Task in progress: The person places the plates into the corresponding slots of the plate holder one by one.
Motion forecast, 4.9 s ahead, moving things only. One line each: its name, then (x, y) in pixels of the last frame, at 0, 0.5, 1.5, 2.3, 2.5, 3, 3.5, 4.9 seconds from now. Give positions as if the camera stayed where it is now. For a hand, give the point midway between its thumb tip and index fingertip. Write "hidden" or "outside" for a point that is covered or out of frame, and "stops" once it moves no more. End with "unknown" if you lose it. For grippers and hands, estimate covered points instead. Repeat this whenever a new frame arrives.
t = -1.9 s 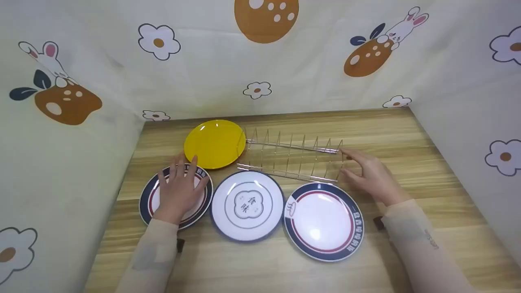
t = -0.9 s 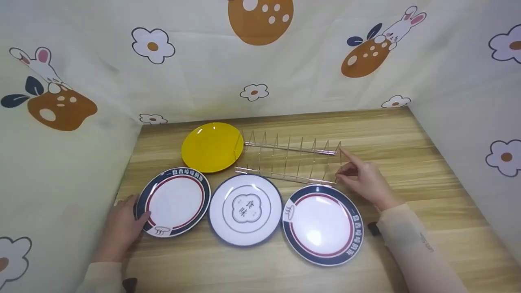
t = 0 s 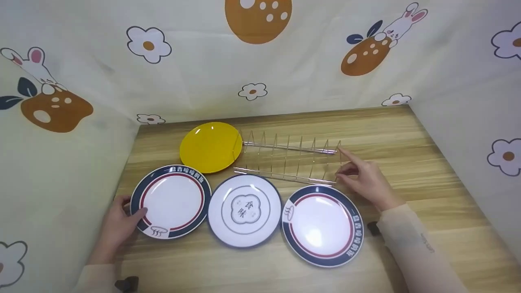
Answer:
navy and red rimmed plate: (171, 202) (170, 201) (166, 184) (204, 137) (210, 136) (231, 130) (241, 139) (242, 137)
left hand: (136, 204) (134, 201) (134, 184) (177, 139) (185, 138) (216, 130) (234, 134) (187, 142)

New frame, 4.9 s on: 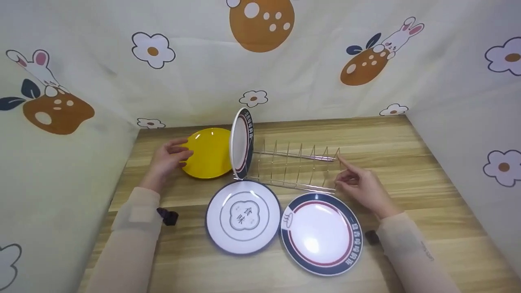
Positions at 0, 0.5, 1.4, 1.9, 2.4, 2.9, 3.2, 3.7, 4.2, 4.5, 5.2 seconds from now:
yellow plate: (208, 153) (205, 153) (199, 156) (193, 159) (187, 162) (179, 166) (169, 166) (142, 157) (157, 141) (172, 140) (206, 145)
left hand: (187, 147) (175, 161) (174, 164) (171, 161) (171, 155) (172, 155) (168, 154) (153, 148) (136, 147) (139, 147) (197, 143)

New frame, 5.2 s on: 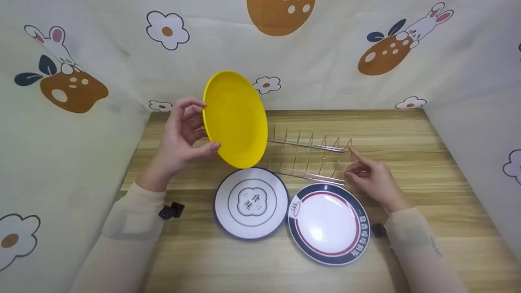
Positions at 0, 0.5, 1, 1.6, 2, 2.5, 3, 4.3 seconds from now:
yellow plate: (235, 119) (249, 125) (261, 147) (264, 142) (268, 137) (271, 133) (265, 132) (261, 131)
left hand: (209, 127) (234, 134) (252, 140) (260, 125) (270, 118) (270, 123) (258, 120) (210, 189)

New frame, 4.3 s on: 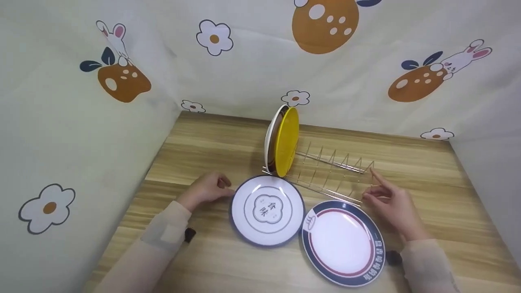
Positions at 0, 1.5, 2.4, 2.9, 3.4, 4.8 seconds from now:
white plate with flower emblem: (266, 210) (265, 209) (264, 212) (262, 219) (261, 212) (288, 167)
left hand: (229, 190) (234, 195) (234, 190) (236, 198) (238, 201) (273, 168)

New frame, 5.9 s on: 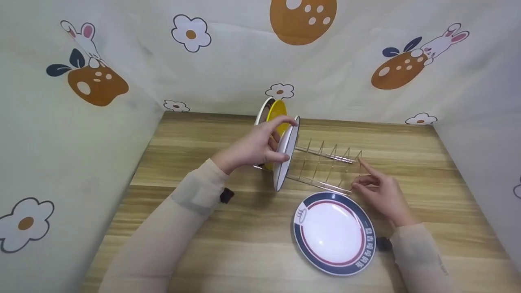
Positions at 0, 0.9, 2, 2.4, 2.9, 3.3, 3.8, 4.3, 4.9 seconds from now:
white plate with flower emblem: (287, 154) (292, 145) (288, 141) (284, 138) stops
left hand: (289, 144) (304, 122) (300, 120) (300, 126) (287, 166) (286, 190) (297, 202) (301, 210) (298, 208)

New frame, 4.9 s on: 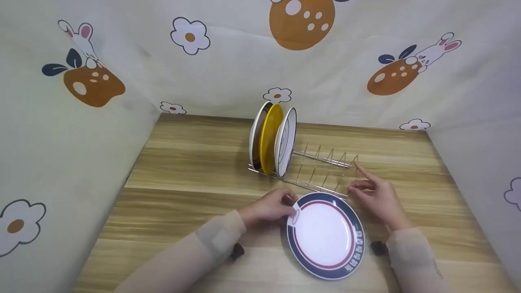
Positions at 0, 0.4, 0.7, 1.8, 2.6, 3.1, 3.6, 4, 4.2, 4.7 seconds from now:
navy and red rimmed plate: (325, 235) (322, 236) (321, 237) (307, 220) (294, 184) (284, 154) (292, 150) (297, 147) (298, 147) (305, 153)
left hand: (294, 211) (292, 210) (295, 210) (293, 199) (285, 178) (281, 154) (289, 149) (299, 148) (304, 152) (313, 158)

